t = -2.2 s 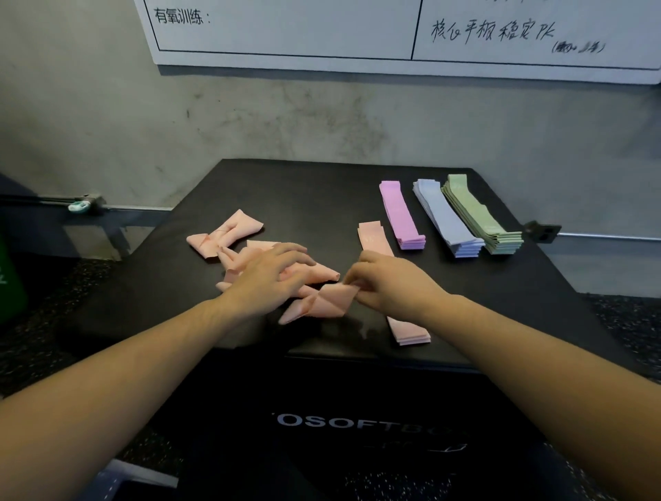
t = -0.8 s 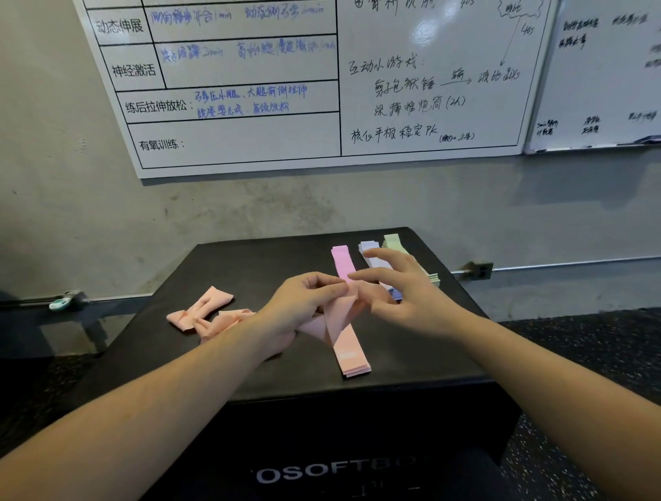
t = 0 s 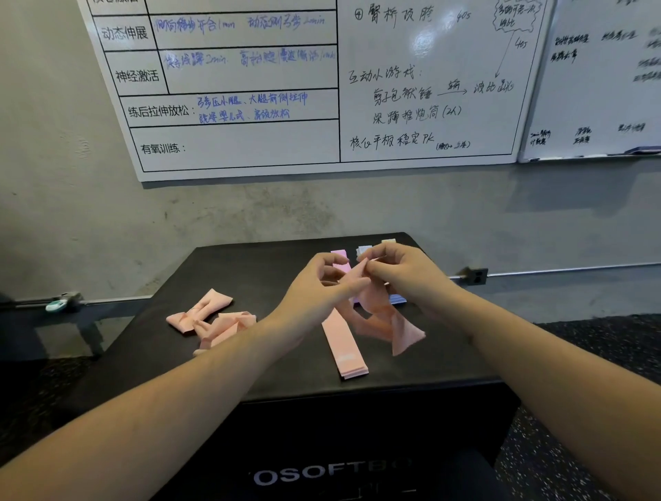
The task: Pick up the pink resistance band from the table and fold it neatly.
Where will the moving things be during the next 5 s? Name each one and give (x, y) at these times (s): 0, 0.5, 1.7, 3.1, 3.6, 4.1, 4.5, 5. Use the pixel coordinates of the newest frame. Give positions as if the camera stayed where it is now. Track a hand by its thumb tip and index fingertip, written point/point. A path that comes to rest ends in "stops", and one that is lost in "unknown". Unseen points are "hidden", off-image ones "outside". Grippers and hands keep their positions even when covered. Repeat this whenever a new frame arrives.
peach-pink resistance band: (382, 313) (380, 326) (369, 333) (360, 307) (361, 311) (346, 322) (348, 317) (349, 314)
left hand: (366, 278)/(351, 264) (358, 268)/(356, 264) (371, 284)/(380, 299) (309, 272)/(327, 255) (323, 283)/(340, 276) (310, 282)/(313, 286) (311, 293)/(319, 291) (315, 297)/(326, 293)
right hand: (365, 260)/(357, 259) (377, 263)/(365, 263) (374, 260)/(377, 254) (389, 295)/(376, 310) (414, 306)/(426, 308) (398, 346)/(386, 340) (417, 319)/(428, 321) (414, 331)/(415, 312)

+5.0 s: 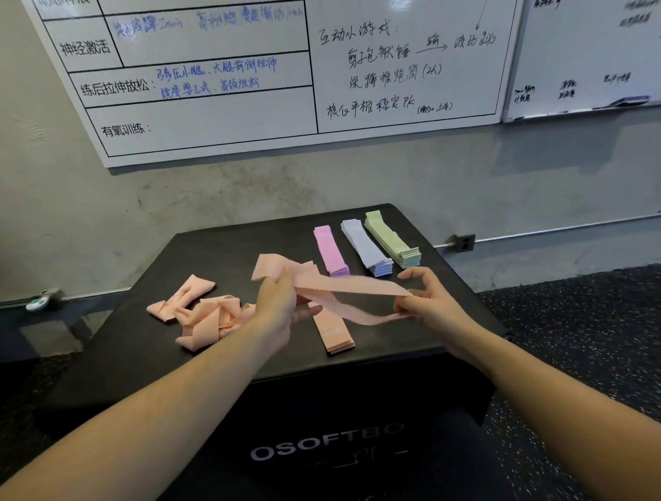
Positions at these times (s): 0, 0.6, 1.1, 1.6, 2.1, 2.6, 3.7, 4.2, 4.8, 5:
peach-pink resistance band: (328, 289) (330, 289) (324, 296) (323, 303) (325, 323) stops
peach-pink resistance band: hidden hidden hidden hidden (258, 318) (258, 318) (254, 308) (263, 318) (256, 313) (263, 299)
left hand: (292, 275)/(304, 269) (286, 269)/(298, 262) (299, 255)/(298, 252) (301, 267)/(298, 261) (287, 270)/(288, 264) (237, 315)/(237, 308) (215, 326)/(221, 309) (205, 330)/(219, 318) (216, 330)/(211, 334) (220, 336)/(216, 324)
right hand: (396, 302)/(396, 282) (388, 322)/(380, 316) (359, 335)/(352, 329) (337, 348)/(333, 346) (341, 328)/(336, 326) (296, 312)/(285, 303) (264, 287)/(252, 291) (282, 278)/(275, 277) (264, 311)/(271, 304) (272, 297)/(278, 282)

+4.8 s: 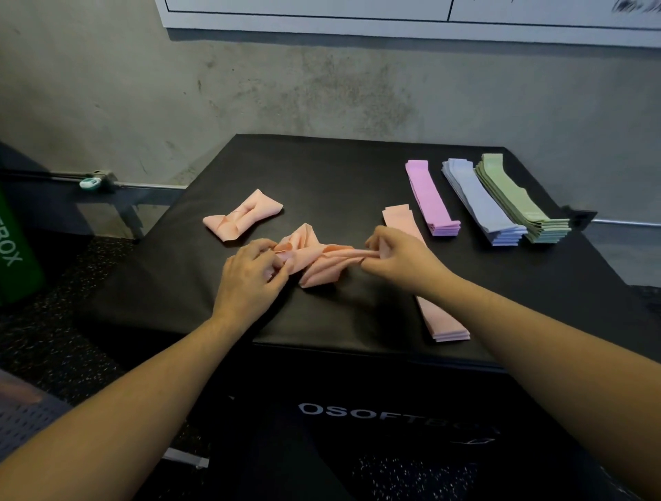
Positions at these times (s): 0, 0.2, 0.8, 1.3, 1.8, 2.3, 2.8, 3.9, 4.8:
peach-pink resistance band: (333, 255) (346, 241) (393, 240) (444, 265) (443, 273) (492, 327) (484, 319) (487, 297) (511, 290)
left hand: (287, 269)/(280, 272) (291, 277)/(289, 261) (395, 244)/(392, 227) (422, 216)/(431, 221) (481, 234)/(498, 239) (487, 263)/(494, 255) (492, 284)/(497, 284) (485, 252)/(493, 254) (563, 271)/(551, 263)
right hand: (357, 262)/(368, 255) (376, 247)/(388, 228) (421, 237)/(424, 229) (499, 256)/(478, 277) (487, 275)/(488, 270) (533, 267)/(530, 261) (576, 239)/(597, 286) (585, 306)/(542, 270) (579, 263)/(565, 254)

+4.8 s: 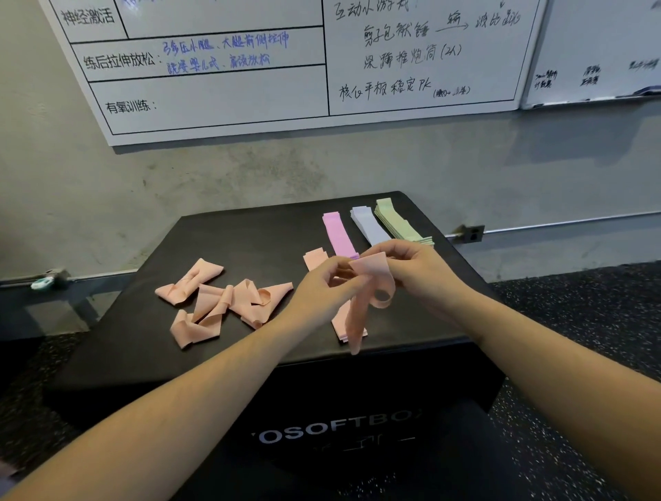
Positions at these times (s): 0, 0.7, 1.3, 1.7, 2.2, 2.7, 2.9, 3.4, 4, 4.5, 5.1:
peach-pink resistance band: (369, 291) (351, 285) (347, 282) (348, 286) (343, 280) (346, 287) (344, 287) (345, 284) (339, 273) (343, 274) (348, 279)
left hand: (367, 271)/(364, 268) (329, 249)/(334, 258) (302, 245)/(310, 249) (303, 260)/(309, 256) (297, 263)/(305, 256) (286, 258)/(291, 252) (284, 256)/(289, 250) (279, 264)/(284, 258) (270, 261)/(276, 252) (278, 247)/(287, 249) (279, 253)/(286, 253)
right hand: (360, 264)/(360, 261) (373, 281)/(365, 281) (384, 295)/(382, 296) (379, 287)/(376, 295) (399, 284)/(395, 287) (380, 311)/(382, 302) (390, 302)/(395, 294) (410, 266)/(420, 291) (409, 294)/(395, 284) (415, 307)/(433, 300) (414, 303)/(430, 303)

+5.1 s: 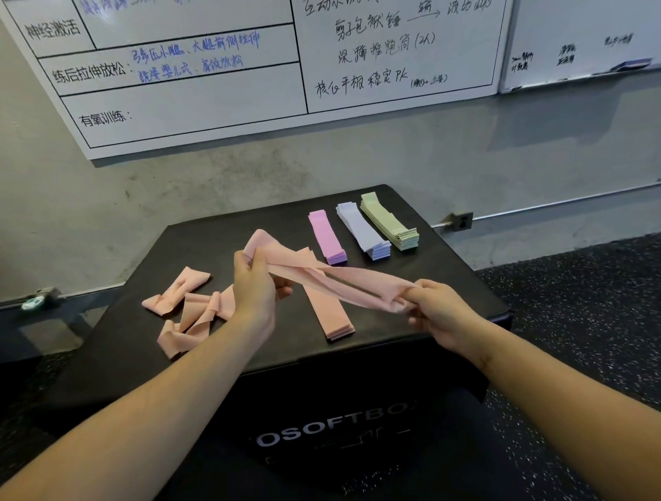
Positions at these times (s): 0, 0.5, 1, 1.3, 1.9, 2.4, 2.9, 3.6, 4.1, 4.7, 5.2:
peach-pink resistance band: (327, 277) (330, 277) (333, 274) (337, 270) (339, 271) (339, 270) (335, 275) (318, 273) (319, 289) (316, 304) (316, 304)
left hand: (257, 256)/(264, 256) (264, 263)/(270, 258) (270, 253)/(278, 254) (276, 244)/(284, 246) (266, 252)/(273, 251) (269, 249)/(276, 250) (278, 261)/(280, 256) (290, 248)/(288, 245) (298, 252)/(296, 252) (264, 263)/(265, 261) (248, 311)/(247, 303)
right hand: (396, 297)/(410, 295) (402, 279)/(382, 277) (392, 300)/(402, 290) (393, 307)/(392, 299) (403, 276)/(410, 279) (406, 291)/(411, 287) (391, 296)/(394, 284) (362, 306)/(348, 297) (338, 334)/(335, 331) (346, 297)/(338, 296) (277, 288)/(275, 274)

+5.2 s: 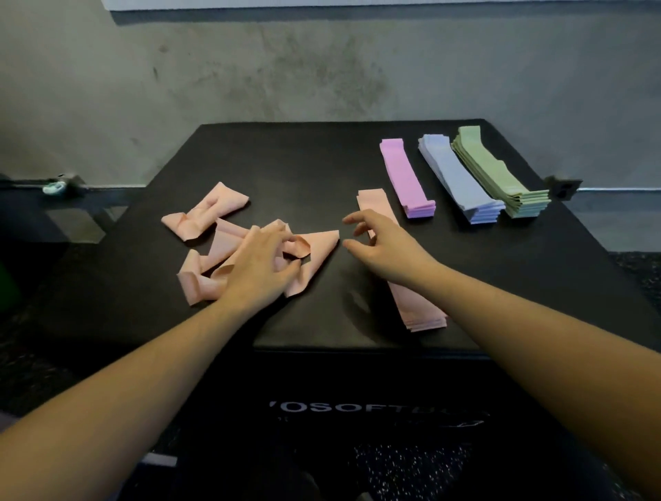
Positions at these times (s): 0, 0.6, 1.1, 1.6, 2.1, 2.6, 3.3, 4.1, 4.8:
peach-pink resistance band: (305, 256) (313, 246) (356, 238) (404, 268) (433, 324) (437, 393) (442, 340) (436, 238) (409, 254)
left hand: (297, 261)/(297, 251) (297, 259)/(288, 233) (332, 214)/(337, 221) (362, 197)/(364, 194) (401, 203)/(427, 187) (431, 290)/(409, 286) (470, 252)/(456, 230) (424, 101)/(403, 99) (404, 115)/(391, 113)
right hand: (343, 239)/(341, 219) (340, 229)/(327, 223) (371, 198)/(365, 187) (495, 180)/(461, 187) (482, 250)/(438, 235) (460, 261)/(456, 277) (472, 245)/(444, 248) (472, 312)/(474, 299) (386, 320)/(388, 297)

